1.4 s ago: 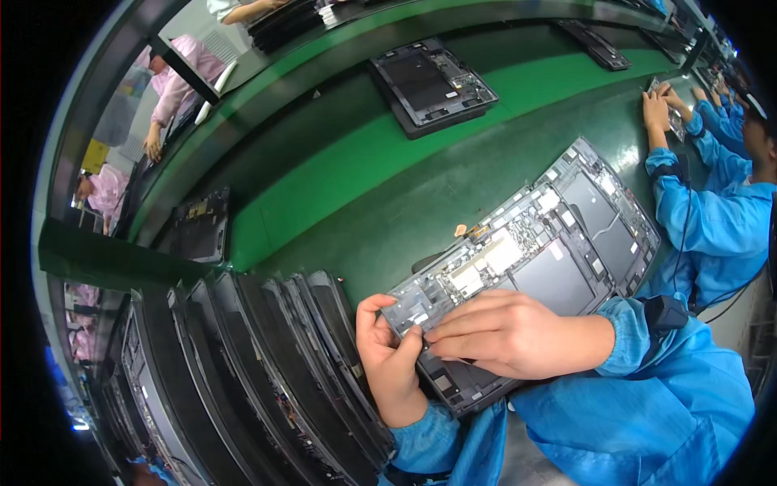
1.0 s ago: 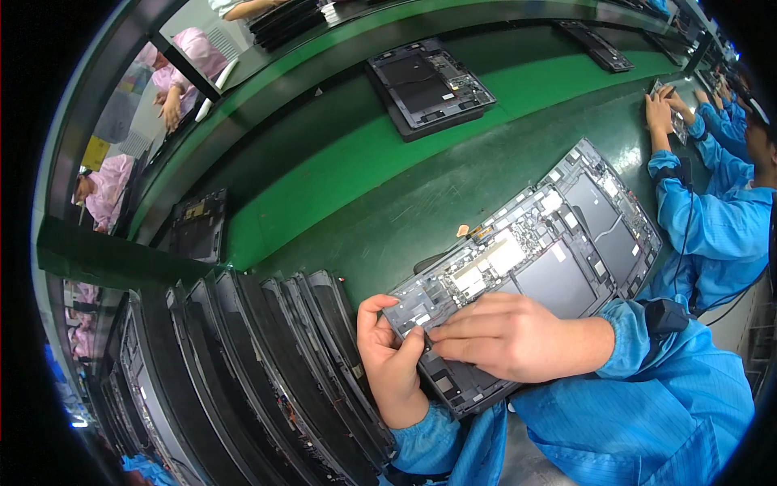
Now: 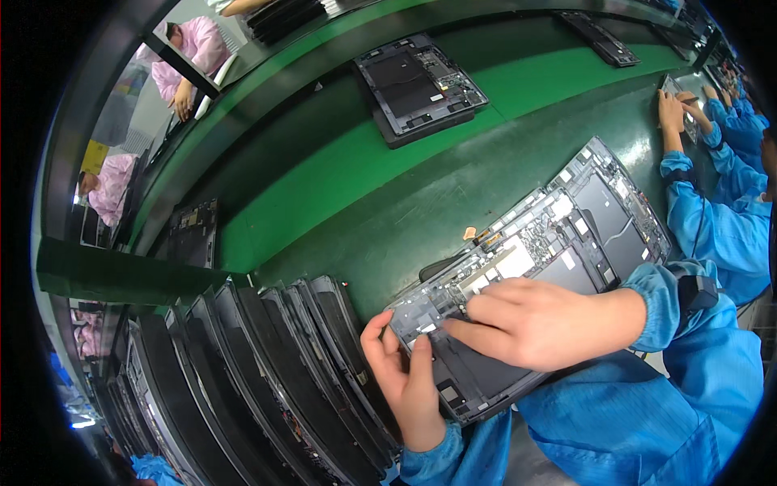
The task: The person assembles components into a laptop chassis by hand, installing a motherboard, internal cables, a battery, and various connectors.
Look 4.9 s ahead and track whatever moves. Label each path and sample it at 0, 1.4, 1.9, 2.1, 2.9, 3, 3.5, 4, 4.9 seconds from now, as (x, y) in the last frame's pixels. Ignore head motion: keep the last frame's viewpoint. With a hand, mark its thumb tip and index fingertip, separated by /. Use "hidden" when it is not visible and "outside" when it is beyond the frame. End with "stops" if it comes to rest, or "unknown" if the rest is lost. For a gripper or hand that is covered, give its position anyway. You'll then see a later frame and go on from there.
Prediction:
open gray laptop chassis with battery and motherboard: (507, 304) (507, 302) (509, 299) (511, 295) (520, 278) (524, 265) (528, 254) (539, 241) (554, 242)
small flat black pry tool: hidden hidden hidden hidden (470, 318) (473, 310) (486, 269) hidden hidden
left hand: (422, 338)/(385, 310) (429, 342)/(392, 314) (436, 339)/(392, 312) (435, 340)/(393, 311) (450, 333)/(407, 313) (451, 330)/(410, 313) (466, 315)/(428, 299) (476, 305)/(439, 290) (498, 297)/(463, 283)
right hand: (498, 351)/(470, 326) (480, 352)/(456, 335) (488, 343)/(449, 327) (489, 341)/(455, 326) (480, 318)/(470, 313) (465, 284)/(437, 272) (485, 288)/(477, 285) (508, 278)/(501, 275) (549, 250)/(527, 226)

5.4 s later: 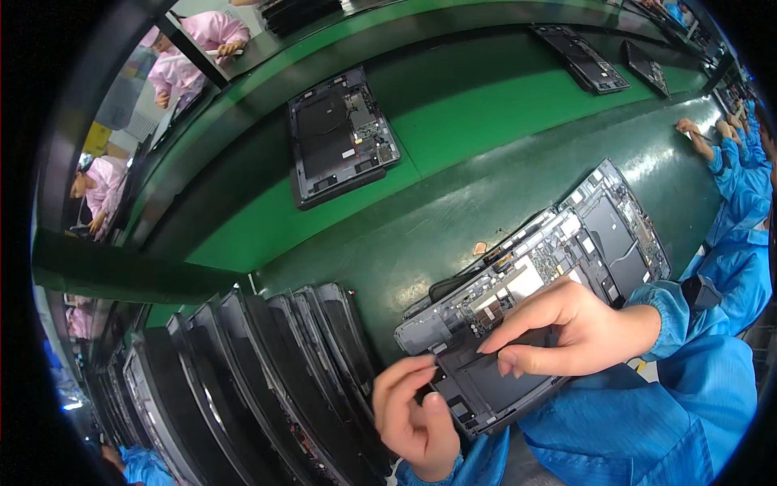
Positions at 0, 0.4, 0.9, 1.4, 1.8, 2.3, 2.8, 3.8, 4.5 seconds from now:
open gray laptop chassis with battery and motherboard: (512, 318) (512, 318) (505, 301) (520, 287) (547, 289) (580, 188) (456, 91) (467, 96) (467, 96)
open gray laptop chassis with battery and motherboard: hidden hidden hidden hidden hidden (602, 306) (567, 281) (564, 257) (576, 285)
open gray laptop chassis with battery and motherboard: (341, 135) (341, 135) (341, 135) (341, 135) (341, 135) (341, 135) (341, 135) (297, 160) (610, 104)
small flat black pry tool: (477, 357) (507, 419) (502, 354) (574, 271) (612, 210) (639, 153) hidden hidden hidden
left hand: (432, 388)/(420, 371) (492, 426)/(483, 410) (436, 355)/(399, 325) (454, 341)/(420, 312) (511, 384)/(443, 347) (493, 328)/(406, 278) (479, 312)/(442, 295) (205, 380)/(204, 377) (492, 324)/(451, 293)
right hand: (512, 367)/(488, 355) (529, 415)/(508, 410) (493, 351)/(474, 350) (513, 355)/(494, 343) (616, 265)/(619, 241) (626, 173)/(601, 145) (476, 85)/(480, 80) (302, 194)/(318, 179) (629, 111)/(595, 79)

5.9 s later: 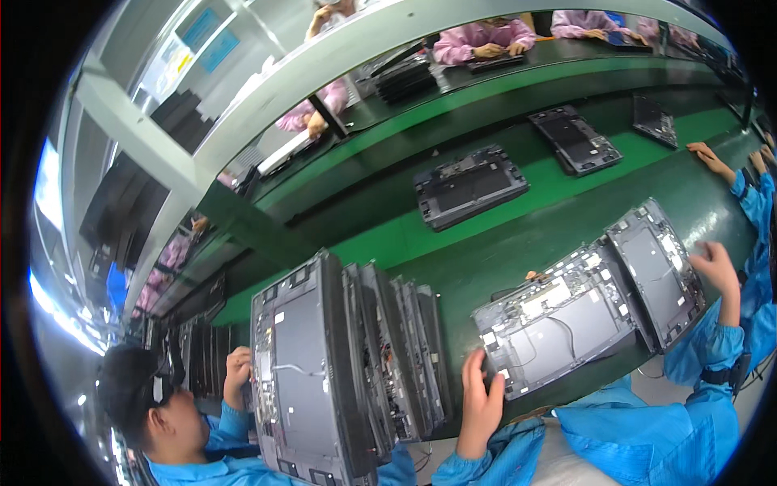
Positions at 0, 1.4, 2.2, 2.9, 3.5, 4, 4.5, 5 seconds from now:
left hand: (500, 377)/(483, 353) (503, 341)/(492, 333) (509, 337)/(499, 341) (512, 336)/(497, 341) (505, 344)/(500, 342) (512, 340)/(503, 343) (512, 341)/(503, 344) unknown
right hand: (697, 258)/(700, 251) (557, 343)/(551, 325) (543, 357)/(524, 332) (538, 376)/(519, 332) (538, 371)/(521, 333) (532, 345)/(519, 329) (537, 340)/(521, 330) (536, 340)/(521, 331)

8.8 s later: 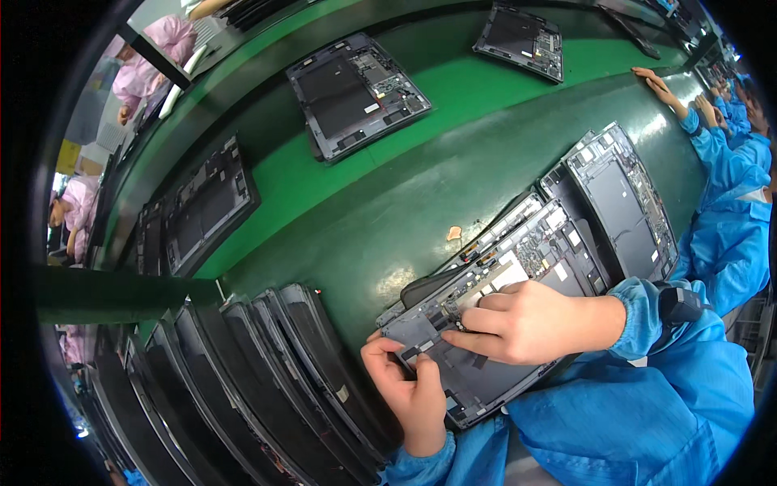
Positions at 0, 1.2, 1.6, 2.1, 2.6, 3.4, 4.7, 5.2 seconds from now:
open gray laptop chassis with battery and motherboard: (493, 312) (498, 303) (498, 305) (517, 299) (529, 292) (537, 286) (516, 304) (542, 271)
open gray laptop chassis with battery and motherboard: (358, 96) (358, 96) (358, 96) (358, 96) (358, 96) (358, 96) (311, 127) (619, 113)
small flat black pry tool: (478, 361) hidden (515, 309) (461, 289) (468, 290) (480, 279) hidden hidden
left hand: (425, 361)/(396, 344) (421, 351)/(388, 330) (426, 350)/(387, 322) (489, 359)/(477, 359) (463, 327)/(461, 337) (474, 313)/(475, 326) (484, 301)/(486, 311) (496, 286)/(493, 298)
right hand: (488, 346)/(454, 331) (469, 362)/(438, 343) (510, 316)/(473, 295) (473, 295)/(458, 294) (485, 304)/(468, 291) (496, 289)/(485, 278) (311, 167)/(323, 157) (653, 165)/(635, 128)

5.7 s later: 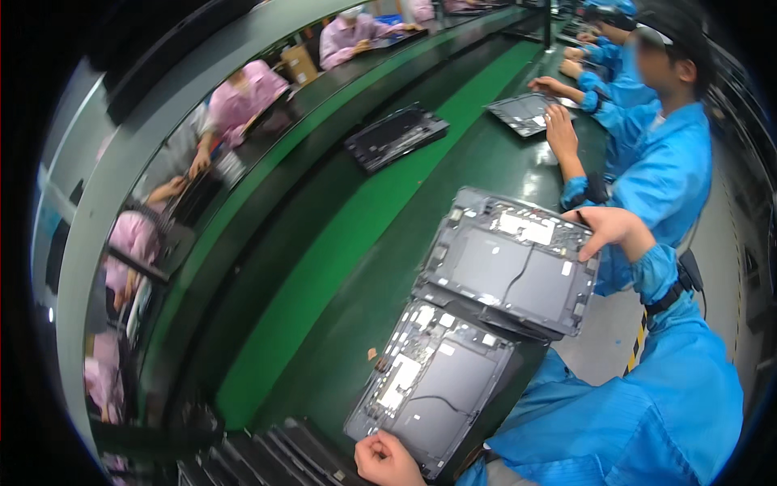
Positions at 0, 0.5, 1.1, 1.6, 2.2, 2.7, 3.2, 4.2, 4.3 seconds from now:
open gray laptop chassis with battery and motherboard: (512, 260) (479, 253) stops
small flat black pry tool: hidden hidden (378, 403) (378, 428) (364, 389) hidden hidden (388, 413) (397, 415)
left hand: (378, 430)/(382, 439) (393, 423)/(394, 435) (397, 420)/(399, 434) (396, 422)/(398, 431) (408, 422)/(406, 424) (396, 425)/(396, 434) (392, 425)/(377, 436) (395, 421)/(370, 424) (394, 423)/(370, 426)
right hand: (583, 265)/(554, 236) (418, 409)/(410, 404) (393, 404)/(393, 399) (383, 412)/(381, 406) (399, 406)/(365, 385) (398, 411)/(366, 386) (398, 412)/(366, 387) (406, 415)/(398, 410) (410, 420)/(399, 415)

